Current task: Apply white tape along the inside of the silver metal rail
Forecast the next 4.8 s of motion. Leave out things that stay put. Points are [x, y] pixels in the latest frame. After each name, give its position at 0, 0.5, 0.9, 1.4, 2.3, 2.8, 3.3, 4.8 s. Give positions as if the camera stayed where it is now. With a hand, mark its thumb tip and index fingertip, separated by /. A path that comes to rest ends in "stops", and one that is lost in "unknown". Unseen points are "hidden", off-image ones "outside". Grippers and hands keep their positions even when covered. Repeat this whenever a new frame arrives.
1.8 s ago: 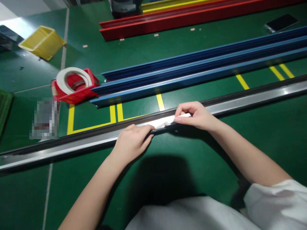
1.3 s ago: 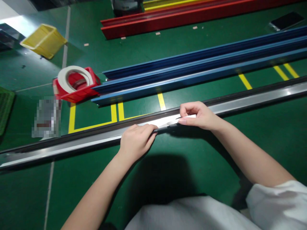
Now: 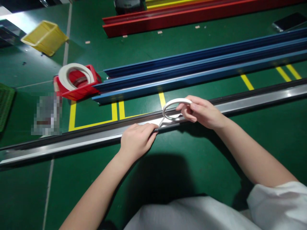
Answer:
thin white tape roll: [178, 109] [184, 114] [180, 104] [187, 112] [185, 112] [185, 113] [185, 114] [205, 105]
left hand: [156, 133]/[156, 128] [156, 133]/[156, 128] [156, 133]/[156, 128] [156, 132]/[158, 126] [157, 132]/[163, 127] [162, 132]/[166, 124] [168, 134]/[171, 124] [173, 121]/[173, 124]
right hand: [189, 105]/[178, 110] [192, 112]/[196, 123] [193, 100]/[186, 103] [198, 100]/[202, 111] [191, 103]/[198, 113] [189, 105]/[196, 113] [189, 105]/[195, 114] [199, 104]/[213, 107]

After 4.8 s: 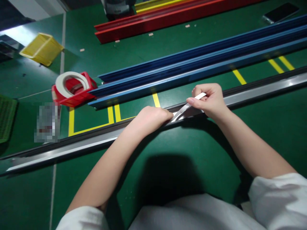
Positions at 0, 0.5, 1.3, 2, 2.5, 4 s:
thin white tape roll: [193, 103] [193, 104] [189, 109] [169, 125] [168, 125] [172, 123]
long silver metal rail: [159, 121] [159, 121] [160, 123] [144, 132] [147, 130] [147, 130]
left hand: [166, 121]/[167, 123] [172, 114]/[172, 112] [153, 137]/[147, 135] [118, 149]/[116, 146] [127, 151]/[126, 142] [134, 144]/[136, 140]
right hand: [187, 102]/[203, 104] [187, 106]/[201, 106] [182, 108]/[195, 110] [166, 128]/[171, 130] [164, 127]/[171, 129] [167, 126]/[176, 129]

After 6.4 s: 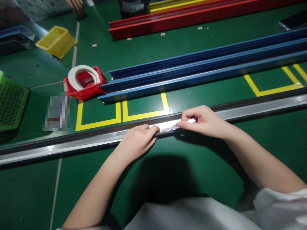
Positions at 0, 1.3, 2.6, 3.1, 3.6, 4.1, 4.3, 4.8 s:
thin white tape roll: [186, 123] [187, 124] [188, 124] [188, 124] [192, 122] [193, 123] [193, 124] [185, 127]
left hand: [156, 137]/[157, 133] [162, 136]/[162, 131] [169, 134]/[169, 130] [170, 135]/[171, 128] [172, 134]/[173, 126] [172, 135]/[167, 131] [170, 137]/[163, 133] [148, 142]/[142, 140]
right hand: [179, 127]/[187, 128] [182, 130]/[187, 131] [184, 131]/[187, 130] [186, 132]/[188, 131] [188, 132]/[189, 129] [190, 132]/[190, 129] [190, 132]/[190, 129] [185, 135]/[183, 131]

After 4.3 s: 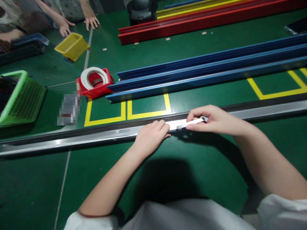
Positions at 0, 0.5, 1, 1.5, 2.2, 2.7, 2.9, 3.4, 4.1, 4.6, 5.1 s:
thin white tape roll: [193, 123] [185, 126] [183, 125] [185, 126] [186, 126] [187, 125] [186, 124] [187, 121] [189, 115] stops
long silver metal rail: [157, 128] [156, 129] [157, 129] [157, 129] [157, 129] [158, 129] [159, 129] [160, 126] [161, 120] stops
left hand: [170, 135]/[164, 131] [149, 140]/[144, 137] [150, 140]/[152, 136] [149, 139]/[156, 134] [149, 138]/[157, 134] [154, 138]/[161, 133] [156, 138]/[162, 133] [156, 136]/[161, 131] [162, 131]/[164, 125] [162, 128]/[167, 125] [164, 128]/[172, 124]
right hand: [190, 130]/[190, 128] [185, 133]/[184, 130] [182, 131]/[181, 129] [183, 131]/[184, 129] [184, 132]/[186, 130] [183, 131]/[186, 130] [184, 131]/[185, 130] [183, 126]/[186, 126] [187, 120]/[189, 120] stops

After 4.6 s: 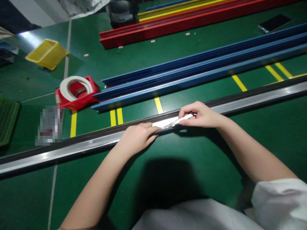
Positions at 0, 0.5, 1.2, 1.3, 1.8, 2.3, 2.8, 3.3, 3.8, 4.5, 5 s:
thin white tape roll: [182, 119] [183, 119] [185, 119] [184, 119] [185, 120] [184, 120] [178, 125] stops
long silver metal rail: [154, 125] [156, 126] [156, 126] [156, 126] [156, 126] [155, 126] [149, 131] stops
left hand: [156, 135]/[161, 130] [158, 134]/[166, 129] [165, 133]/[170, 127] [165, 133]/[170, 127] [166, 132]/[169, 127] [168, 134]/[169, 125] [152, 140]/[158, 130] [141, 142]/[148, 133] [141, 142]/[152, 134] [144, 142]/[156, 133] [151, 140]/[161, 132]
right hand: [181, 125]/[182, 124] [182, 124]/[183, 124] [182, 125]/[183, 124] [183, 125]/[183, 124] [184, 127]/[183, 124] [183, 125]/[182, 123] [178, 131]/[177, 128] [175, 133]/[174, 129] [175, 132]/[175, 129] stops

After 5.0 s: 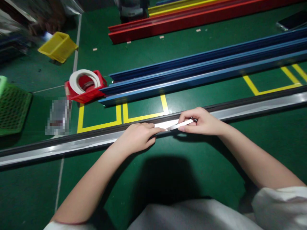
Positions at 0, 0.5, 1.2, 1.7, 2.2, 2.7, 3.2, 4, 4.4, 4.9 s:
thin white tape roll: [182, 124] [183, 125] [184, 123] [184, 123] [185, 121] [189, 118] [185, 116] [189, 118] [189, 119] [193, 118]
left hand: [155, 137]/[166, 130] [158, 136]/[167, 130] [160, 136]/[167, 131] [160, 137]/[164, 133] [161, 136]/[168, 131] [161, 137]/[170, 130] [162, 136]/[171, 131] [171, 135]/[174, 129] [172, 134]/[175, 130] [178, 135]/[177, 128]
right hand: [181, 131]/[182, 128] [181, 131]/[181, 128] [182, 130]/[190, 126] [186, 128]/[185, 126] [190, 123]/[186, 123] [190, 117]/[195, 119] [193, 113]/[190, 115] [193, 116]/[195, 117] [194, 116]/[197, 118] [196, 116]/[199, 118]

